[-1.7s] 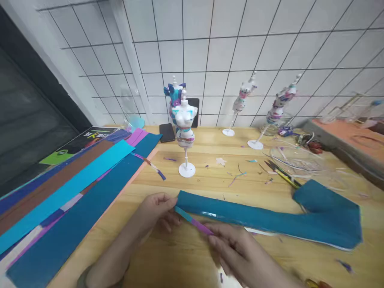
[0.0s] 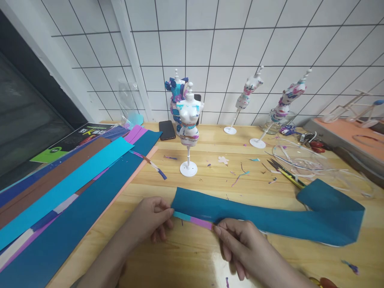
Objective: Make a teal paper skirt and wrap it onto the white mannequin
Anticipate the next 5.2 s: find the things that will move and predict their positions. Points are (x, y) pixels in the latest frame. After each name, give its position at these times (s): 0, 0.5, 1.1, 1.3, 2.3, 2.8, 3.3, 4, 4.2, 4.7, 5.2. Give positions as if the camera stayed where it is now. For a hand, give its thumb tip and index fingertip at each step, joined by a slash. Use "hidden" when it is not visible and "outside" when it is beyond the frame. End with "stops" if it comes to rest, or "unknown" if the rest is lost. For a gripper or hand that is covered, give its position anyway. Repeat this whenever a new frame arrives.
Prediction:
wide teal paper sheet: (273, 221) (271, 218) (286, 220) (237, 219) (265, 225) (265, 225) (265, 225) (267, 224) (270, 221) (266, 225) (257, 218)
narrow multicolored paper strip: (207, 226) (207, 232) (210, 237) (209, 239) (162, 213) (160, 213) (161, 213) (172, 217) (205, 236) (201, 232) (197, 239)
left hand: (178, 209)/(170, 214) (168, 199)/(162, 216) (165, 200)/(159, 215) (165, 199)/(158, 217) (160, 205)/(156, 217) (154, 202)/(151, 213) (158, 204)/(153, 212) (160, 207)/(157, 209) (158, 202)/(158, 204) (168, 206)/(176, 207) (169, 211)/(178, 209)
right hand: (212, 226)/(224, 251) (211, 235)/(225, 256) (223, 211)/(217, 208) (198, 191)/(197, 186) (169, 227)/(163, 219) (169, 226)/(163, 214) (168, 225)/(164, 220) (178, 222)/(166, 218) (200, 217)/(192, 218) (219, 245)/(209, 245) (208, 250)/(208, 260)

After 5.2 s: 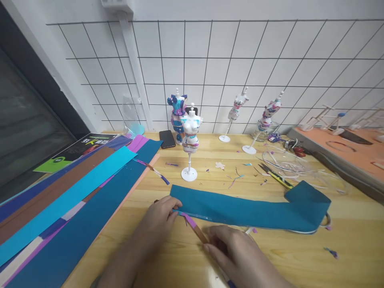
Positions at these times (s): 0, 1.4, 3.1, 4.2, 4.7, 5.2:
wide teal paper sheet: (252, 214) (249, 206) (246, 204) (252, 206) stops
narrow multicolored paper strip: (201, 235) (203, 217) (205, 215) (192, 215) stops
left hand: (174, 212)/(182, 210) (180, 207)/(183, 213) (182, 207)/(182, 210) (186, 208)/(183, 204) (158, 187)/(156, 198) (168, 205)/(168, 210)
right hand: (211, 244)/(212, 253) (213, 215)/(210, 217) (217, 217)/(213, 220) (222, 227)/(195, 211) (225, 227)/(198, 213) (223, 228)/(198, 214)

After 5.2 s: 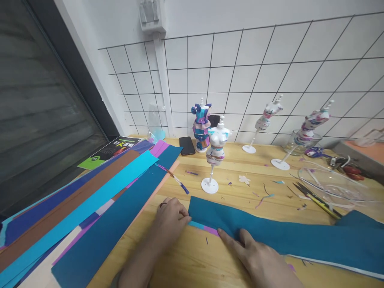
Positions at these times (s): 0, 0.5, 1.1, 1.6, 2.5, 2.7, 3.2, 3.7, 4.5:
wide teal paper sheet: (288, 238) (291, 238) (284, 236) (279, 232) (274, 235) (282, 240) (285, 244) (288, 238) (288, 234)
narrow multicolored paper strip: (214, 232) (213, 231) (212, 231) (225, 231) (241, 240) (241, 240) (236, 243) (243, 245) (239, 241)
left hand: (189, 216)/(189, 221) (192, 217)/(185, 213) (192, 207)/(186, 207) (223, 231)/(231, 231) (230, 237)/(234, 225) (235, 229)/(236, 222) (236, 227)/(231, 219) (239, 235)/(232, 225) (227, 244)/(219, 236)
right hand: (251, 255)/(220, 231) (254, 257)/(220, 230) (251, 252)/(221, 229) (243, 242)/(227, 227) (285, 248)/(270, 243) (323, 277)/(299, 256) outside/(348, 264) outside/(371, 264) outside/(366, 254)

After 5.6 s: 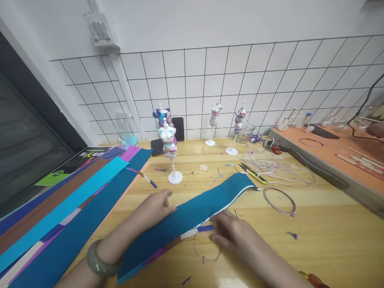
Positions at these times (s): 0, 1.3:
wide teal paper sheet: (189, 216) (177, 217)
white tape backing strip: (205, 223) (227, 198)
left hand: (177, 208)/(175, 198) (167, 243)/(167, 241)
right hand: (217, 233)/(212, 228) (198, 230)/(192, 230)

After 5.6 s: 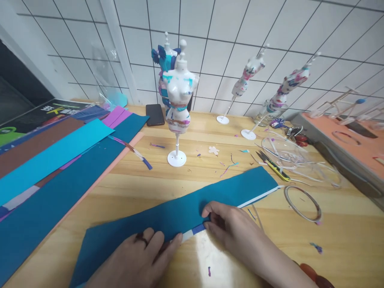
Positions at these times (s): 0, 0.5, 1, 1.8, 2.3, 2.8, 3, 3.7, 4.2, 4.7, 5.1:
wide teal paper sheet: (183, 213) (187, 211) (187, 211) (190, 207) (190, 208) (191, 212) (189, 210) stops
narrow multicolored paper strip: (186, 236) (189, 237) (129, 279) (132, 270) (131, 274) (134, 278) (133, 272) (134, 272) (134, 271) (135, 269) (135, 267)
white tape backing strip: (255, 199) (255, 199) (255, 199) (220, 221) (231, 207) (255, 196) stops
right hand: (212, 223)/(204, 221) (214, 225)/(205, 220) (214, 228)/(206, 221) (240, 233)/(239, 242) (260, 214)/(259, 218) (220, 238)/(217, 238) (219, 228)/(213, 226) (219, 232)/(216, 229) (216, 227)/(213, 228) (217, 222)/(217, 231) (215, 220)/(216, 229)

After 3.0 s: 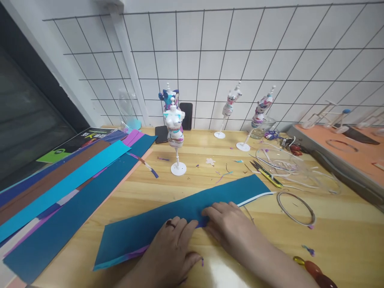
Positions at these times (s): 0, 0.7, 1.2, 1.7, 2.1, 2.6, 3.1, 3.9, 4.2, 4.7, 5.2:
narrow multicolored paper strip: (142, 251) (142, 251) (142, 252) (143, 251) (143, 249) (144, 249) (144, 250) (184, 232) (180, 234) (180, 234) (172, 235)
white tape backing strip: (252, 199) (252, 199) (252, 199) (252, 199) (252, 199) (252, 199) (247, 201) (247, 202) (247, 203) (224, 209) (236, 204)
left hand: (196, 253)/(196, 224) (196, 253)/(197, 224) (195, 254)/(198, 227) (195, 253)/(198, 227) (196, 251)/(197, 228) (199, 254)/(201, 223) (201, 257)/(200, 223) (175, 250)/(181, 232) (167, 255)/(174, 237) (161, 246)/(173, 238) (151, 244)/(166, 239)
right hand: (209, 222)/(205, 221) (209, 225)/(206, 223) (208, 223)/(205, 223) (208, 218)/(208, 226) (208, 217)/(208, 225) (208, 214)/(209, 222) (207, 218)/(209, 224) (209, 218)/(209, 225) (212, 215)/(208, 219) (225, 204)/(221, 206) (244, 194)/(239, 193)

